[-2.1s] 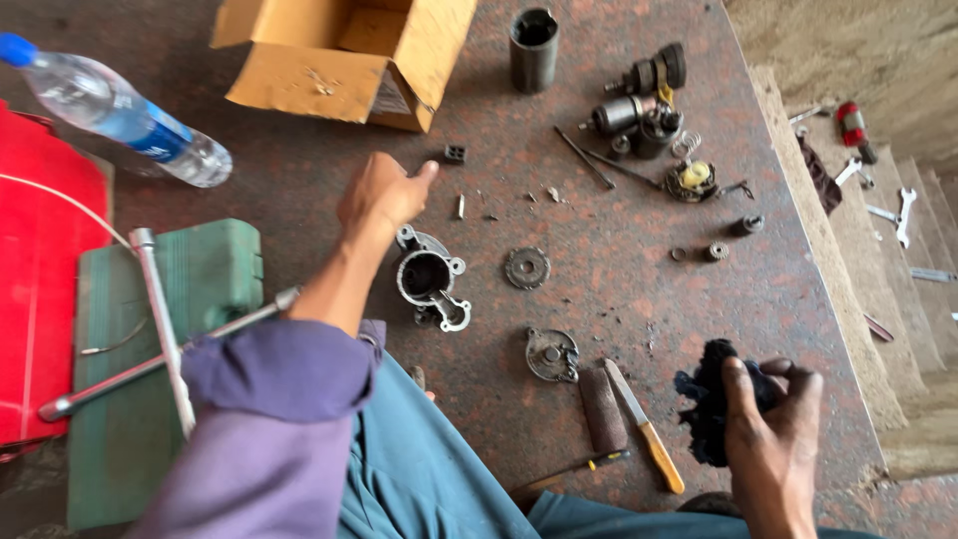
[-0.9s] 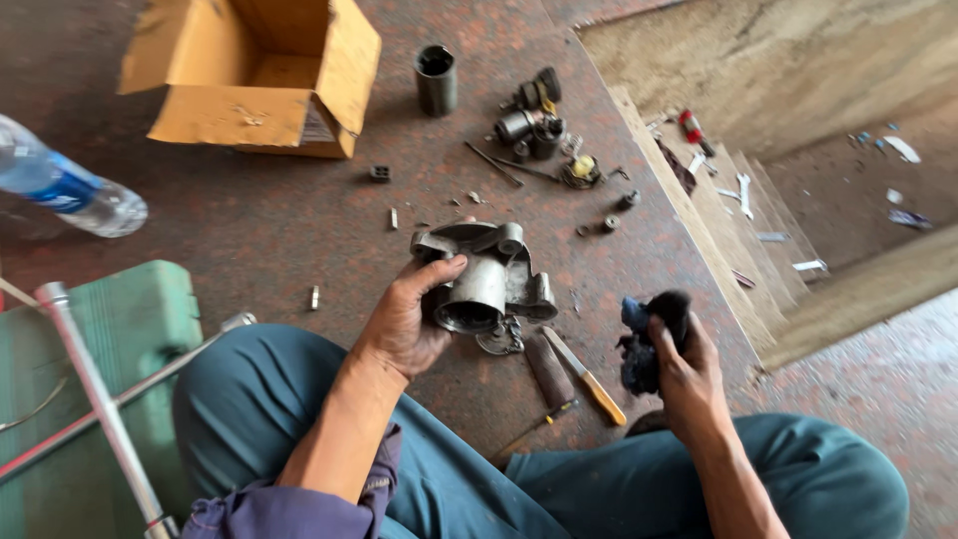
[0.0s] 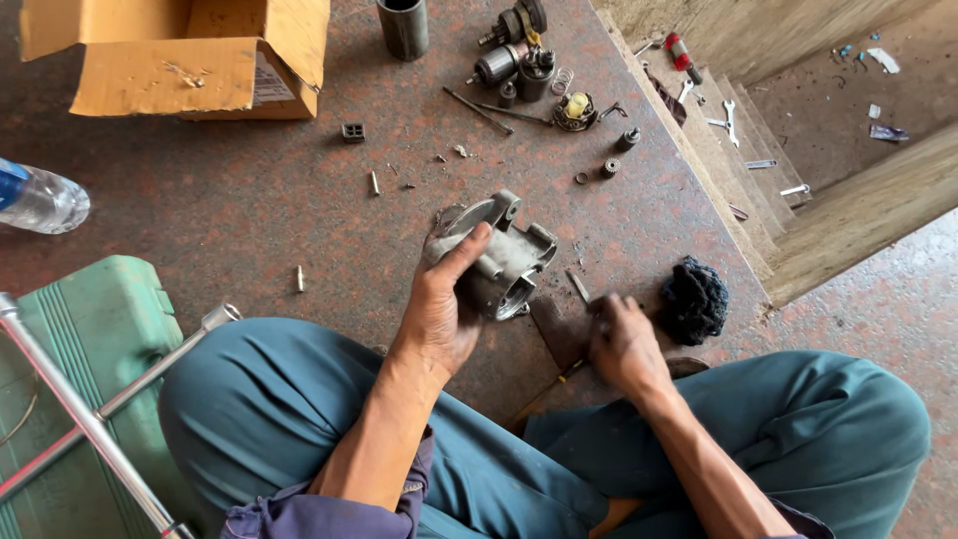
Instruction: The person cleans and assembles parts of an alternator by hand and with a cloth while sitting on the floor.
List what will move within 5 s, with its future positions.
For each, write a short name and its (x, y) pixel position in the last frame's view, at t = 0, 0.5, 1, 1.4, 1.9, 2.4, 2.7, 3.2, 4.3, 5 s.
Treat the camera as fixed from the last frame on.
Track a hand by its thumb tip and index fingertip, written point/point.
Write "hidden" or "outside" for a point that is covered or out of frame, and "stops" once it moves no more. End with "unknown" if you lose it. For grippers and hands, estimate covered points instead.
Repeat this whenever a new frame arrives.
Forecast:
grey cast-metal housing: (491, 258) (504, 250) (508, 251) (509, 253) (512, 249) (513, 252) (516, 253) (541, 247) (572, 272) (568, 257)
knife with orange handle: (597, 316) (632, 314) (656, 318) (654, 325) (678, 325) (679, 330) (679, 328) (671, 313) (788, 366) (777, 378)
left hand: (483, 227)/(484, 248) (520, 253)/(467, 225) (530, 260)/(469, 226) (535, 260)/(469, 224) (532, 261)/(474, 227) (537, 262)/(478, 229) (537, 262)/(476, 228) (532, 257)/(496, 201) (512, 266)/(543, 231) (525, 266)/(524, 228)
right hand: (600, 324)/(598, 307) (594, 294)/(584, 279) (574, 293)/(573, 279) (571, 302)/(571, 291) (574, 294)/(582, 289) (581, 295)/(586, 285) (577, 293)/(582, 286) (599, 278)/(598, 264) (651, 286)/(657, 270) (617, 291)/(629, 289)

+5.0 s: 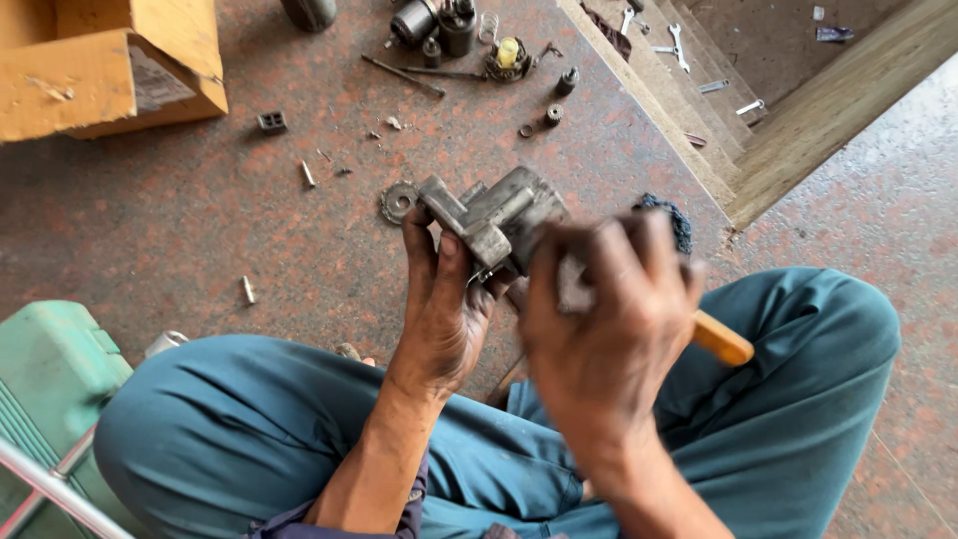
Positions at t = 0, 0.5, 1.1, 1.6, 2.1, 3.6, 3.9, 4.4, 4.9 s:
grey cast-metal housing: (494, 220) (484, 226) (484, 230) (491, 225) (492, 226) (478, 231) stops
knife with orange handle: (636, 295) (620, 309) (613, 309) (607, 304) (615, 295) (568, 313) (628, 305) (595, 293) (600, 273)
left hand: (444, 236)/(446, 198) (432, 243)/(427, 191) (426, 235)/(443, 196) (433, 230)/(451, 202) (444, 232)/(448, 204) (421, 237)/(467, 207) (412, 255)/(462, 199) (424, 240)/(456, 209) (416, 231)/(440, 210)
right hand: (537, 244)/(547, 240) (531, 249)/(541, 244) (515, 260)/(525, 248) (521, 245)/(530, 245) (527, 243)/(539, 241) (501, 277)/(511, 263) (531, 254)/(541, 242) (527, 240)/(535, 232) (530, 234)/(537, 224)

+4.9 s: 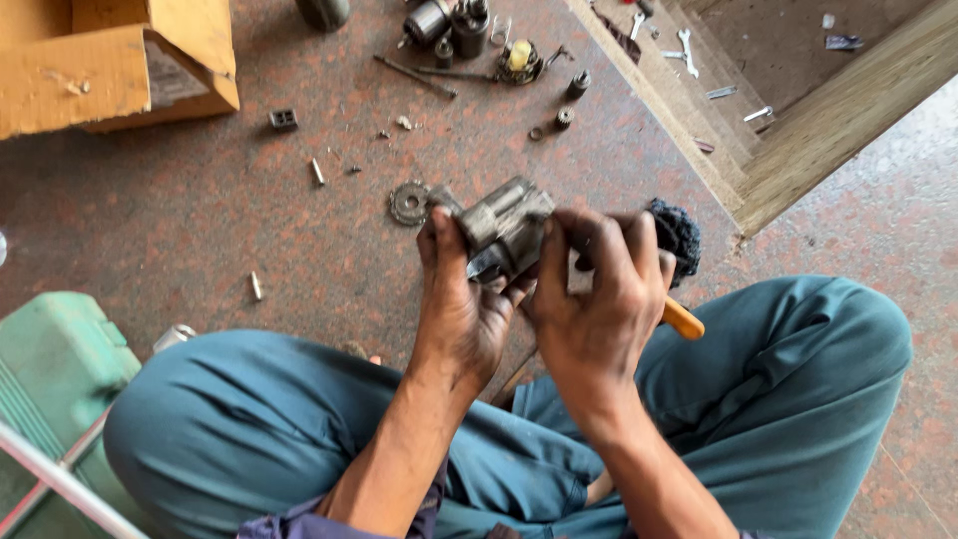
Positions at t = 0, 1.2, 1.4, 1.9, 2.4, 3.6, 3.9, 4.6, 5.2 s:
grey cast-metal housing: (497, 226) (495, 229) (499, 227) (502, 232) (501, 232) (487, 232) (489, 245) (503, 255) (511, 257)
knife with orange handle: (615, 274) (639, 278) (667, 247) (627, 251) (627, 254) (609, 257) (605, 277) (610, 266) (604, 228)
left hand: (430, 228)/(452, 208) (457, 246)/(431, 201) (444, 240)/(433, 188) (422, 219)/(506, 192) (480, 234)/(479, 212) (452, 221)/(462, 214) (438, 217)/(478, 220) (454, 215)/(509, 232) (448, 212)/(508, 228)
right hand: (545, 234)/(552, 223) (573, 225)/(578, 218) (595, 212)/(604, 202) (573, 231)/(582, 218) (557, 226)/(564, 213) (545, 235)/(551, 229) (539, 242)/(544, 231) (552, 242)/(555, 232) (553, 208)/(548, 195)

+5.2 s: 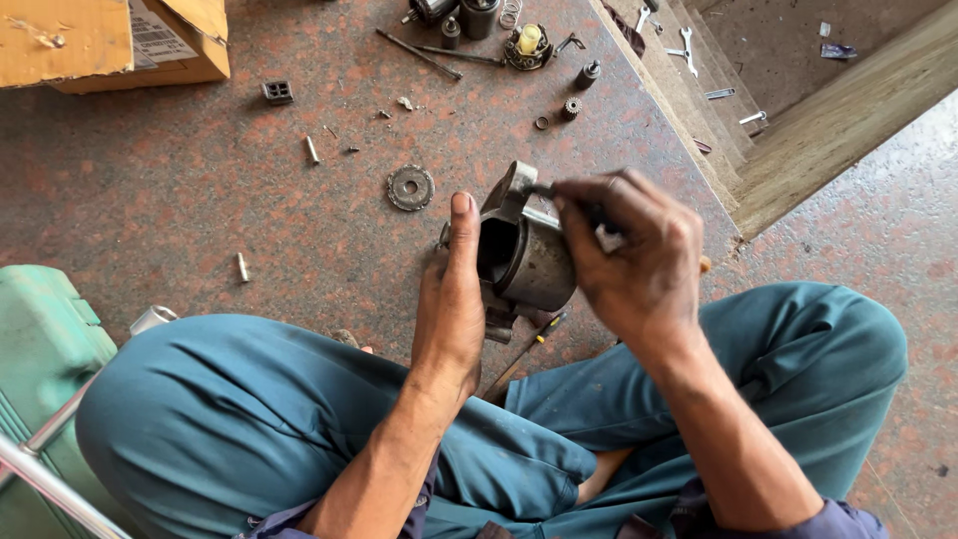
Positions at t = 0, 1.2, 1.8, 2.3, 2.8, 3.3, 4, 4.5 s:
grey cast-metal housing: (515, 252) (517, 252) (520, 260) (515, 266) (519, 261) (517, 259) (529, 265) (526, 274)
knife with orange handle: (615, 226) (628, 242) (610, 259) (608, 257) (614, 251) (620, 249) (639, 237) (622, 259)
left hand: (453, 200)/(510, 220) (471, 202)/(507, 254) (477, 202)/(491, 252) (457, 206)/(497, 244) (462, 199)/(483, 216) (460, 206)/(480, 221) (473, 207)/(493, 230) (486, 201)/(498, 248)
right hand: (563, 203)/(559, 188) (565, 225)/(564, 215) (559, 229)/(563, 215) (555, 231)/(552, 214) (559, 224)/(559, 209) (562, 225)/(562, 211) (568, 239)/(567, 219) (558, 244)/(560, 228)

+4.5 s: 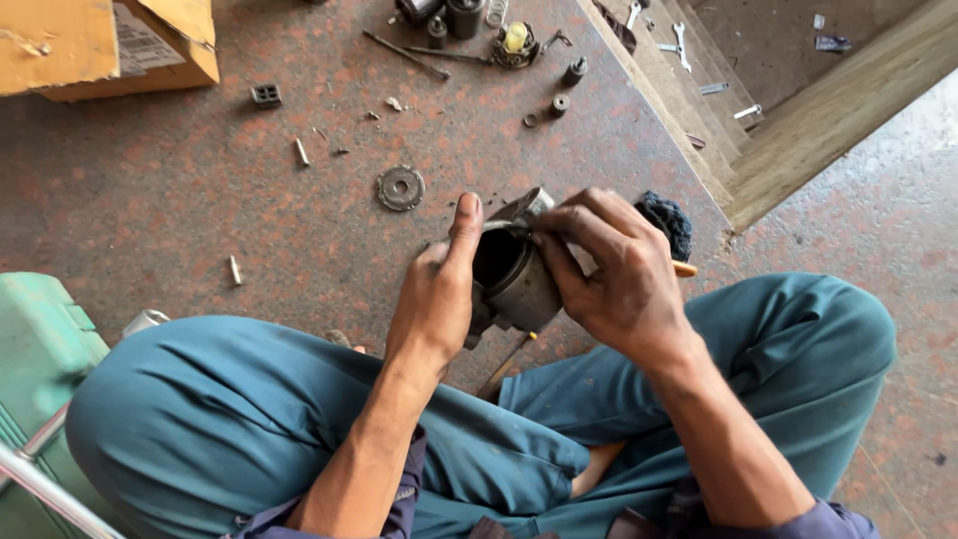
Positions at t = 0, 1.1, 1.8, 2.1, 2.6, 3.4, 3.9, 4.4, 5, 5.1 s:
grey cast-metal housing: (512, 266) (511, 259) (506, 258) (500, 256) (512, 261) (493, 172) (491, 174) (482, 181) (467, 179) (459, 179)
knife with orange handle: (606, 249) (618, 245) (606, 256) (606, 254) (618, 224) (605, 287) (609, 297) (620, 314) (600, 290) (591, 307)
left hand: (468, 193)/(485, 241) (459, 197)/(486, 279) (451, 196)/(475, 286) (445, 196)/(471, 285) (451, 197)/(474, 205) (468, 230)/(515, 203) (476, 243)/(524, 199) (477, 270)/(514, 184) (437, 241)/(515, 180) (432, 238)/(509, 179)
right hand: (542, 235)/(544, 218) (550, 230)/(550, 216) (548, 222)/(549, 210) (552, 217)/(555, 205) (576, 187)/(581, 182) (554, 243)/(561, 227) (555, 256)/(562, 244) (554, 258)/(559, 246) (549, 239)/(557, 220) (551, 244)/(558, 220)

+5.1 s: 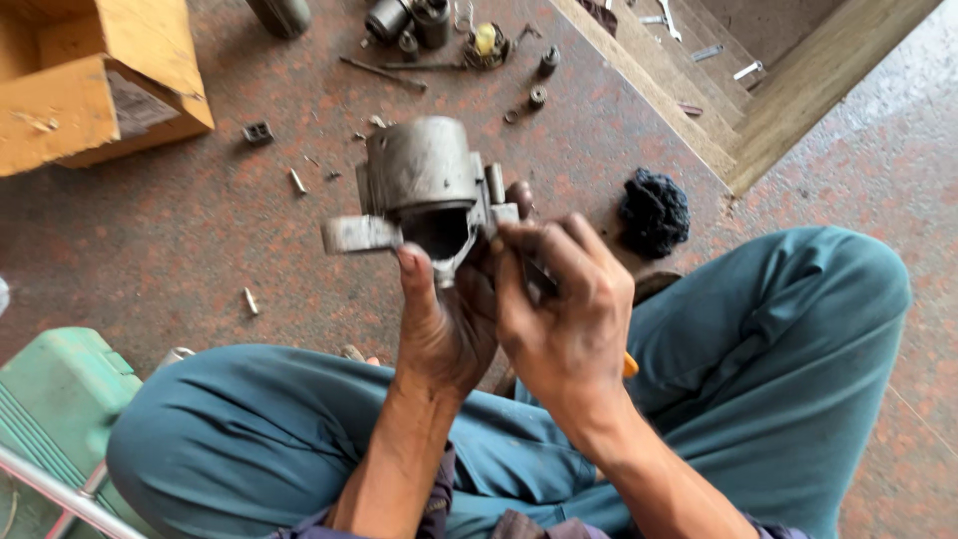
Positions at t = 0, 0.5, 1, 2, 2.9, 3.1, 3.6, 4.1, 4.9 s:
grey cast-metal housing: (424, 195) (416, 204) (411, 201) (351, 188) (385, 191) (395, 190) (399, 196) (411, 186) (423, 190)
knife with orange handle: (558, 295) (552, 286) (560, 292) (568, 300) (595, 232) (606, 237) (549, 236) (578, 206) (583, 228)
left hand: (401, 251)/(476, 187) (397, 273)/(476, 186) (378, 280)/(472, 174) (316, 266)/(392, 171) (344, 244)/(424, 183) (354, 232)/(436, 184) (369, 249)/(440, 188) (370, 235)/(458, 192) (380, 233)/(468, 198)
right hand: (513, 241)/(515, 218) (499, 241)/(502, 222) (508, 253)/(513, 237) (523, 229)/(537, 260) (565, 177)/(564, 188) (564, 187)/(603, 182) (485, 199)/(486, 184) (496, 192)/(494, 177) (505, 217)/(504, 202)

